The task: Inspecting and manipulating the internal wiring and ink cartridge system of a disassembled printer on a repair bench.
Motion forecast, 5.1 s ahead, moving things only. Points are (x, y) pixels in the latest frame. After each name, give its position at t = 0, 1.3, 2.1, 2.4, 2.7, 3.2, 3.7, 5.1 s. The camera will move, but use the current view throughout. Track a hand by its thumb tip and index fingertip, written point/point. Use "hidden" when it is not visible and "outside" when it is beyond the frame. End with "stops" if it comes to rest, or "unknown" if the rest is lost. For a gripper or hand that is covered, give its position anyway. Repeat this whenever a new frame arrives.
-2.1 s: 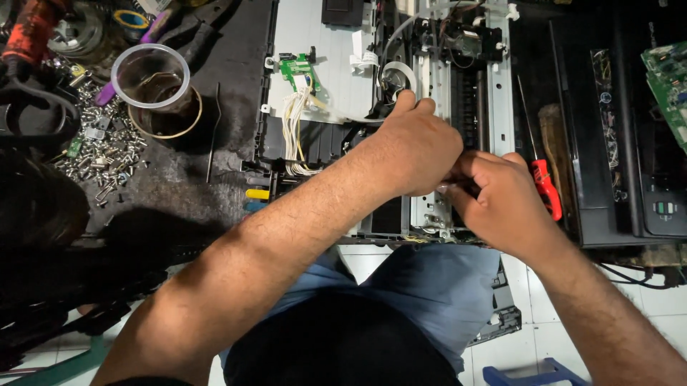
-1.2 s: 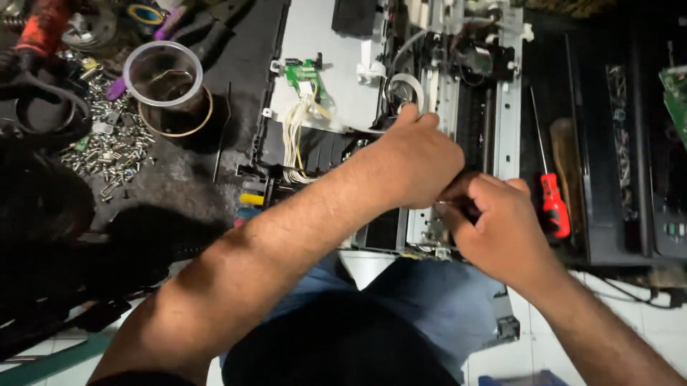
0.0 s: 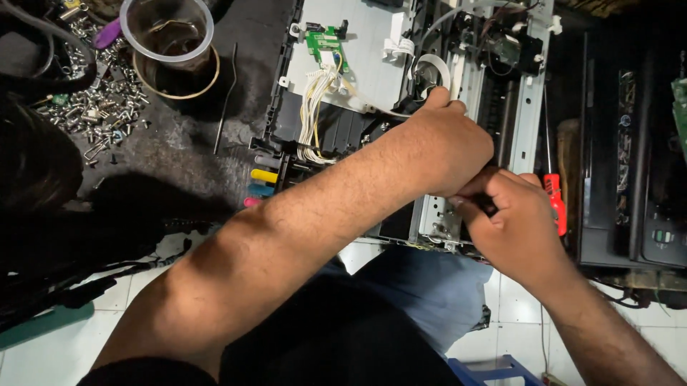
metal tweezers: hidden hidden hidden hidden hidden (563, 236) (553, 243) (542, 239)
left hand: (454, 194)/(449, 186) (454, 198)/(444, 184) (443, 174)/(444, 178) (439, 178)/(445, 179) (444, 178)/(444, 190) (434, 178)/(440, 192) (433, 162)/(438, 187) (443, 172)/(451, 192)
right hand: (455, 201)/(460, 202) (479, 195)/(475, 211) (452, 192)/(457, 198) (461, 204)/(461, 209) (472, 206)/(481, 215) (526, 227)/(524, 226) (522, 238)/(522, 237) (522, 237)/(520, 235)

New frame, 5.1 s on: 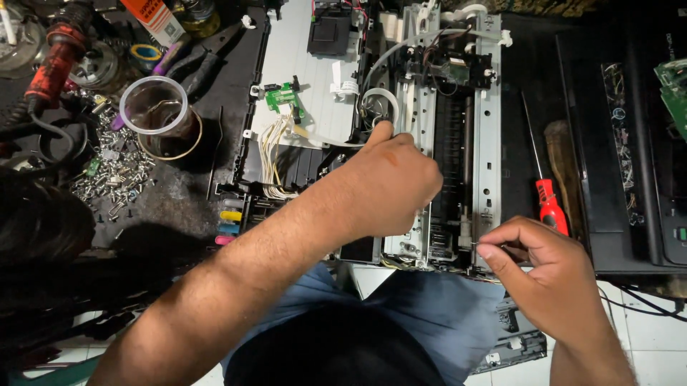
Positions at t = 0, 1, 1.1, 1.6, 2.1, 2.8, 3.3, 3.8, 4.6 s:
metal tweezers: (505, 248) (466, 260) (463, 263) (459, 277) (485, 266) (517, 251) (586, 277) (584, 279) (573, 275)
left hand: (391, 192)/(404, 210) (401, 185)/(430, 177) (402, 182)/(431, 175) (401, 183)/(432, 178) (407, 194)/(437, 178) (362, 188)/(380, 197) (369, 186)/(391, 208) (372, 186)/(392, 200) (381, 191)/(395, 200)
right hand: (484, 247)/(484, 246) (426, 257)/(454, 238) (423, 259)/(452, 241) (433, 250)/(445, 246) (447, 233)/(449, 233) (504, 231)/(500, 230) (563, 267)/(570, 230) (553, 247)/(557, 228) (540, 242)/(542, 229)

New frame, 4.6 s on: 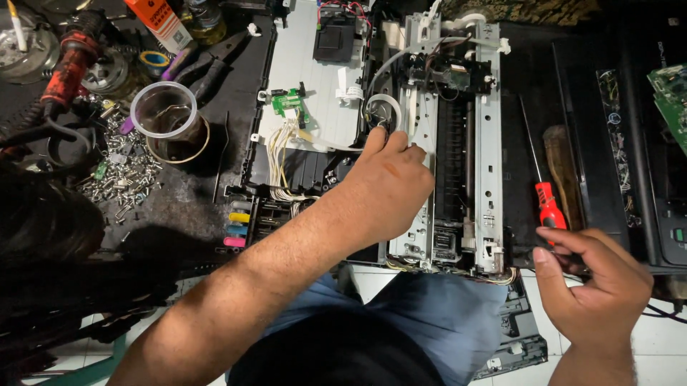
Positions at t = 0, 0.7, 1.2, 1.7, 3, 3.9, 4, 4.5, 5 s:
metal tweezers: (574, 276) (568, 264) hidden hidden (581, 265) (444, 175) (443, 168) (446, 183) (467, 175)
disassembled printer chassis: (370, 137) (370, 137) (370, 137) (376, 141) (378, 142) (386, 145) stops
ink cartridge assembly with colored tabs: (270, 220) (270, 220) (270, 220) (290, 225) (300, 231) stops
left hand: (386, 194)/(400, 203) (391, 184)/(420, 191) (209, 269)/(188, 243) (262, 264)/(253, 255) (263, 267)/(251, 264) (275, 263)/(273, 273) (276, 263)/(276, 270) (275, 266)/(273, 274) (273, 266)/(268, 272)
right hand: (541, 244)/(543, 231) (546, 247)/(545, 229) (519, 272)/(525, 254) (515, 281)/(529, 256) (585, 258)/(587, 244) (456, 182)/(435, 162) (461, 183)/(435, 158) (459, 188)/(439, 160) (497, 186)/(493, 155)

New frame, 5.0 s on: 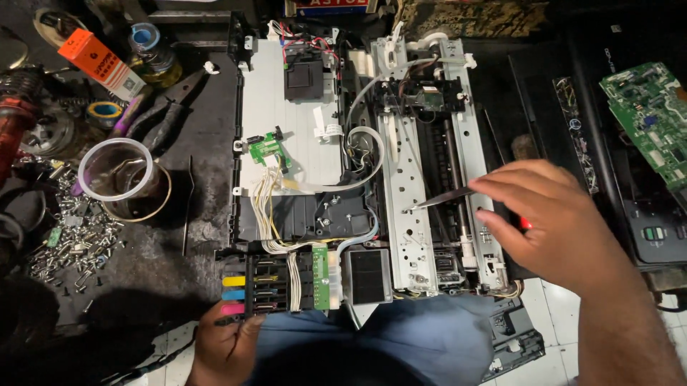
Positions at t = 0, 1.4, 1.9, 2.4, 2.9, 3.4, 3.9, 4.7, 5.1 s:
metal tweezers: (445, 197) (444, 204) (438, 196) (430, 185) (429, 187) (403, 195) (415, 186) stops
ink cartridge assembly with colored tabs: (281, 283) (290, 280) (294, 278) (298, 276) (294, 276) (295, 278) (296, 280) (283, 269) (290, 267)
left hand: (259, 314)/(254, 320) (263, 310)/(253, 332) (269, 310)/(255, 348) (270, 309)/(259, 345) (267, 309)/(249, 346) (266, 310)/(260, 338) (267, 312)/(270, 320) (255, 309)/(262, 276) (277, 286)/(270, 278)
right hand: (478, 213)/(470, 183) (415, 213)/(432, 229) (404, 210)/(436, 226) (400, 201)/(412, 213) (415, 198)/(408, 191) (399, 210)/(386, 184) (570, 198)/(574, 169) (537, 234)/(544, 210) (531, 240)/(541, 212)

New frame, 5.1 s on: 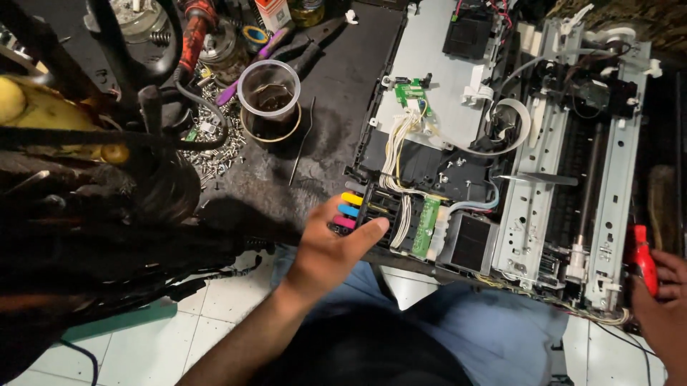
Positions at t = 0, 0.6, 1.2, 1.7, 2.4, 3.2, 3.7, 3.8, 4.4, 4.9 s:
disassembled printer chassis: (498, 152) (498, 144) (485, 144) (496, 149) stops
ink cartridge assembly with colored tabs: (393, 220) (392, 215) (380, 214) (388, 213) (375, 213) (380, 212) (401, 216) (402, 217) (420, 214) (438, 216)
left hand: (373, 234)/(378, 223) (399, 248)/(376, 220) (374, 250)/(336, 218) (363, 224)/(340, 221) (321, 226)/(334, 199) (326, 204)/(333, 203) (350, 219)/(318, 161) (382, 258)/(343, 158) (409, 260)/(422, 175) (428, 265)/(436, 174)
right hand: (631, 276)/(655, 250) (657, 277)/outside (454, 319)/(469, 285) (428, 301)/(440, 267) (461, 270)/(458, 270) (423, 284)/(474, 217) (423, 270)/(457, 217) (425, 269)/(458, 215) (466, 315)/(500, 274) (490, 273)/(495, 270)

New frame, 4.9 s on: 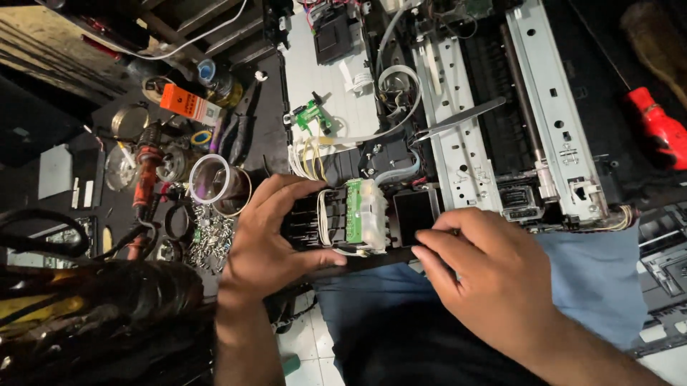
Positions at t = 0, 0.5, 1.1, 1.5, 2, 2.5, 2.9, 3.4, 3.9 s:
left hand: (344, 266)/(325, 184) (343, 268)/(322, 185) (342, 267)/(322, 185) (343, 268)/(322, 184) (342, 270)/(323, 185) (344, 269)/(327, 185) (349, 272)/(330, 190) (360, 268)/(330, 191) (364, 268)/(325, 200)
right hand: (421, 242)/(422, 238) (400, 243)/(404, 247) (404, 240)/(402, 240) (401, 246)/(402, 248) (408, 271)/(393, 254) (440, 274)/(436, 219) (430, 268)/(416, 216) (442, 268)/(433, 217) (444, 266)/(433, 221)

